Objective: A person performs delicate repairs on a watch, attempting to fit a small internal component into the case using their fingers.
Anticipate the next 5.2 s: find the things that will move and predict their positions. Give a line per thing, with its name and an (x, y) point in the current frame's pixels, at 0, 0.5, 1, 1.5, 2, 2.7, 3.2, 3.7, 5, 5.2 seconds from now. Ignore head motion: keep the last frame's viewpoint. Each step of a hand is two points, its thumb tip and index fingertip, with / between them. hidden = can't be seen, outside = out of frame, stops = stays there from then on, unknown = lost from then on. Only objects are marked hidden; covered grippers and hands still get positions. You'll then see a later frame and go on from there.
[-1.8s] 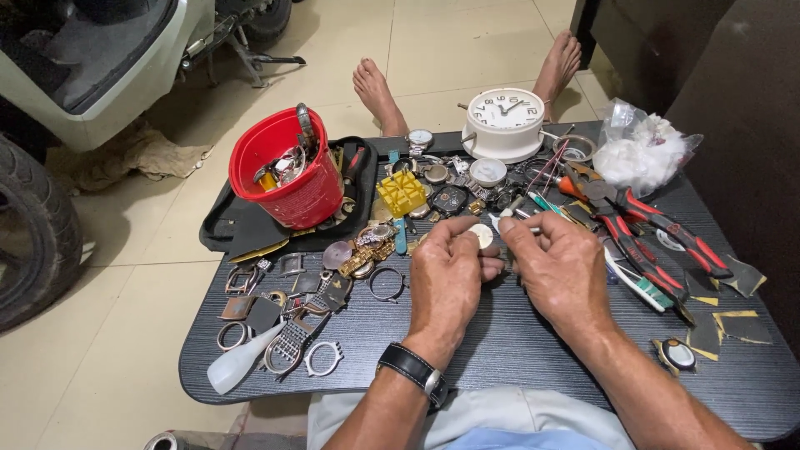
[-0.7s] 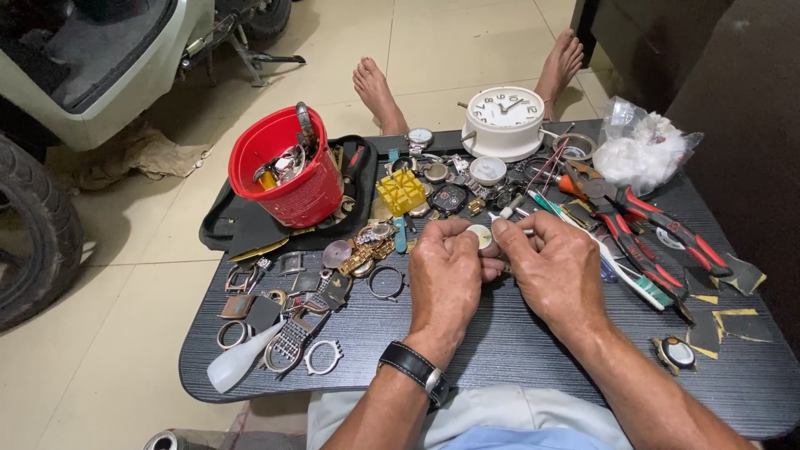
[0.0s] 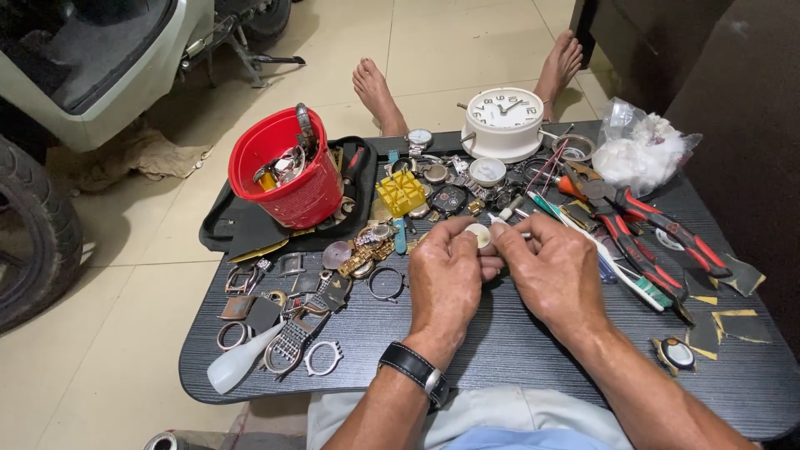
left hand: (463, 237)/(472, 221) (458, 237)/(472, 221) (460, 240)/(473, 223) (459, 238)/(470, 221) (463, 238)/(480, 225) (479, 247)/(483, 226) (479, 247)/(486, 226) (480, 246)/(486, 227) (470, 240)/(480, 227) (471, 244)/(482, 230)

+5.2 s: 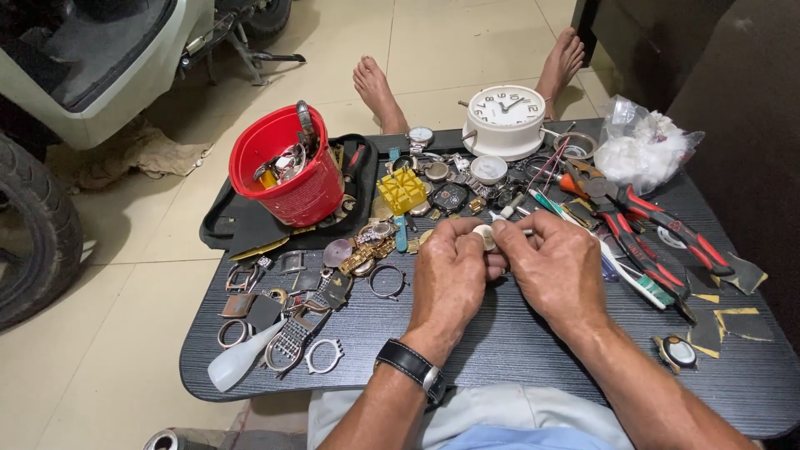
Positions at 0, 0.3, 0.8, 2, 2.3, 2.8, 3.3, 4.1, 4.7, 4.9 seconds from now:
left hand: (471, 243)/(483, 229) (470, 241)/(471, 225) (466, 239)/(475, 223) (465, 241)/(475, 221) (463, 239)/(471, 220) (460, 237)/(469, 221) (463, 236)/(467, 222) (464, 233)/(460, 217) (465, 234)/(470, 218) (468, 234)/(470, 219)
right hand: (502, 228)/(506, 240) (503, 233)/(502, 244) (504, 225)/(508, 239) (499, 231)/(501, 240) (500, 229)/(504, 241) (500, 231)/(503, 244) (491, 232)/(493, 243) (520, 213)/(521, 227) (501, 222)/(506, 237) (505, 222)/(510, 236)

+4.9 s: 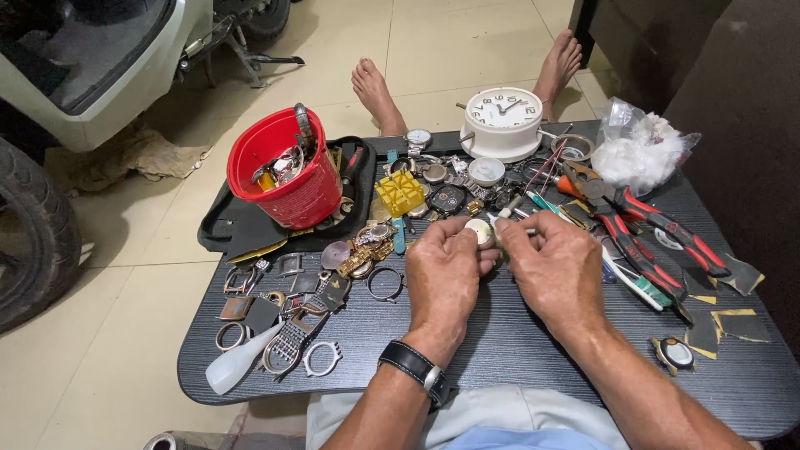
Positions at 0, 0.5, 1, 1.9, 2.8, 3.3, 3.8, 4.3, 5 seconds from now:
left hand: (466, 236)/(468, 221) (466, 237)/(466, 224) (466, 238)/(466, 225) (468, 242)/(455, 213) (464, 239)/(471, 220) (456, 233)/(465, 216) (463, 234)/(465, 223) (456, 232)/(451, 222) (458, 233)/(462, 220)
right hand: (503, 224)/(508, 238) (501, 227)/(503, 243) (499, 233)/(504, 245) (500, 222)/(504, 239) (496, 228)/(504, 243) (491, 247)/(488, 249) (494, 249)/(488, 252) (498, 247)/(489, 253) (498, 252)/(491, 259)

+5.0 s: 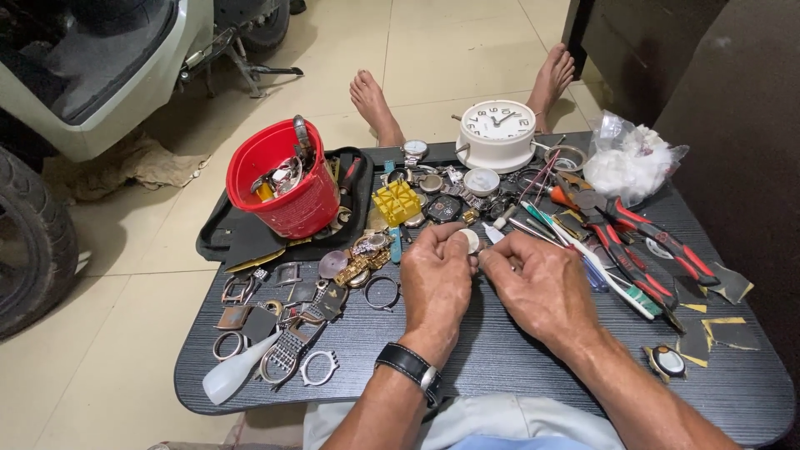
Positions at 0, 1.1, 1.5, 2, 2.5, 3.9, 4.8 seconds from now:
cream watch dial with movement: (468, 241) (467, 239) (469, 240) (471, 239) (474, 242) (454, 239) (430, 240)
left hand: (455, 241)/(458, 228) (456, 240)/(461, 229) (459, 246)/(462, 227) (457, 245)/(463, 226) (462, 246)/(466, 229) (460, 241)/(456, 227) (414, 233)/(418, 220)
right hand: (494, 259)/(487, 267) (500, 256)/(493, 262) (497, 259)/(491, 267) (497, 258)/(491, 266) (496, 260)/(488, 268) (502, 250)/(491, 239) (499, 257)/(489, 248)

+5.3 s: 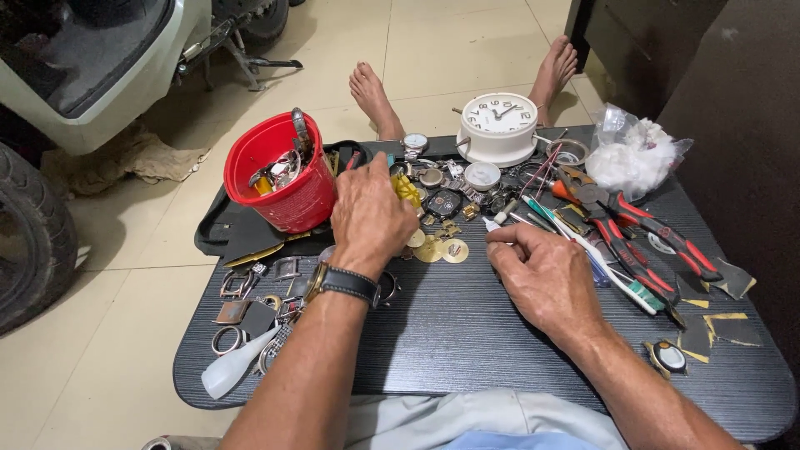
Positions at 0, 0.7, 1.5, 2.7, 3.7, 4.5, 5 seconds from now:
yellow plastic holder block: (405, 190) (393, 182) (379, 189) stops
left hand: (398, 206)/(382, 165) (393, 191)/(388, 168) (437, 204)/(426, 205) (470, 255)/(463, 224) (471, 247)/(469, 236) (472, 249)/(480, 242) (477, 252)/(485, 244)

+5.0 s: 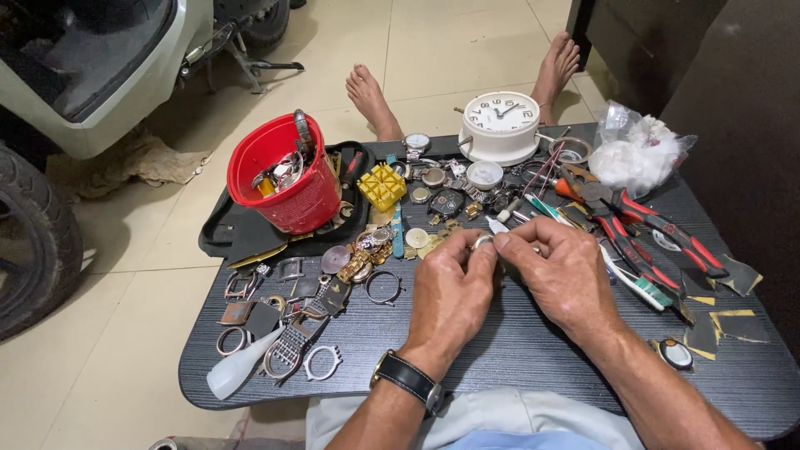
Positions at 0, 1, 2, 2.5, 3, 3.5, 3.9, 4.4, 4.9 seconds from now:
right hand: (500, 242)/(496, 243) (503, 245)/(504, 243) (513, 230)/(510, 223) (510, 229)/(507, 229) (508, 234)/(509, 235) (502, 238)/(502, 240) (508, 236)/(508, 239) (506, 237)/(505, 237) (503, 239)/(501, 240)

